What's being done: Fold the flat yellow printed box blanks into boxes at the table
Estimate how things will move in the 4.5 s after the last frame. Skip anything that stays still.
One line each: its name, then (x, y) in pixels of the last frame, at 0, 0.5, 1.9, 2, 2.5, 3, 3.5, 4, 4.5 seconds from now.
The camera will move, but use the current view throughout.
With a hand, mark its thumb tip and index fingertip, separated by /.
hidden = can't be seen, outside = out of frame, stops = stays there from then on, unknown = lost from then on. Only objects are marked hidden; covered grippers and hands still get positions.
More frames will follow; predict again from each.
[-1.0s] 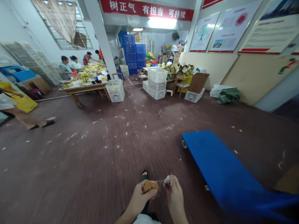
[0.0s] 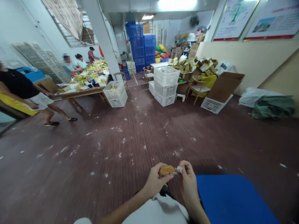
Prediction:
golden pastry in clear wrapper: (167, 170) (168, 119) (178, 83) (179, 82) (182, 80) (180, 79) (180, 80) (179, 84) (177, 86)
left hand: (175, 176)/(170, 171) (172, 119)/(170, 119) (178, 83)/(177, 84) (180, 81)/(179, 82) (182, 80)/(181, 80) (180, 81)/(179, 82) (180, 82)/(180, 82) (179, 84)/(179, 84) (178, 86)/(178, 86)
right hand: (180, 163)/(181, 165) (174, 118)/(175, 119) (179, 84)/(180, 84) (181, 83)/(181, 83) (183, 81)/(184, 81) (183, 78)/(183, 76) (183, 78)/(184, 79) (182, 83)/(182, 83) (181, 86)/(180, 86)

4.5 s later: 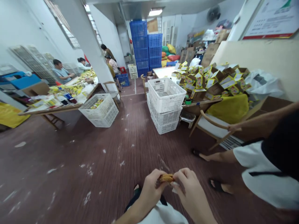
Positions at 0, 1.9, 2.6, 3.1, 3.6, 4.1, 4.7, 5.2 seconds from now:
golden pastry in clear wrapper: (166, 179) (115, 105) (124, 102) (119, 94) (119, 89) (123, 80) (124, 78) (125, 75)
left hand: (168, 181)/(169, 178) (119, 112)/(120, 112) (125, 100)/(125, 102) (119, 92)/(120, 94) (119, 87)/(120, 88) (123, 81)/(123, 80) (124, 78)/(124, 78) (126, 76)/(126, 77)
right hand: (176, 180)/(174, 182) (111, 95)/(111, 96) (128, 102)/(127, 102) (122, 93)/(122, 93) (122, 87)/(122, 88) (125, 77)/(125, 78) (125, 76)/(125, 77) (126, 74)/(126, 75)

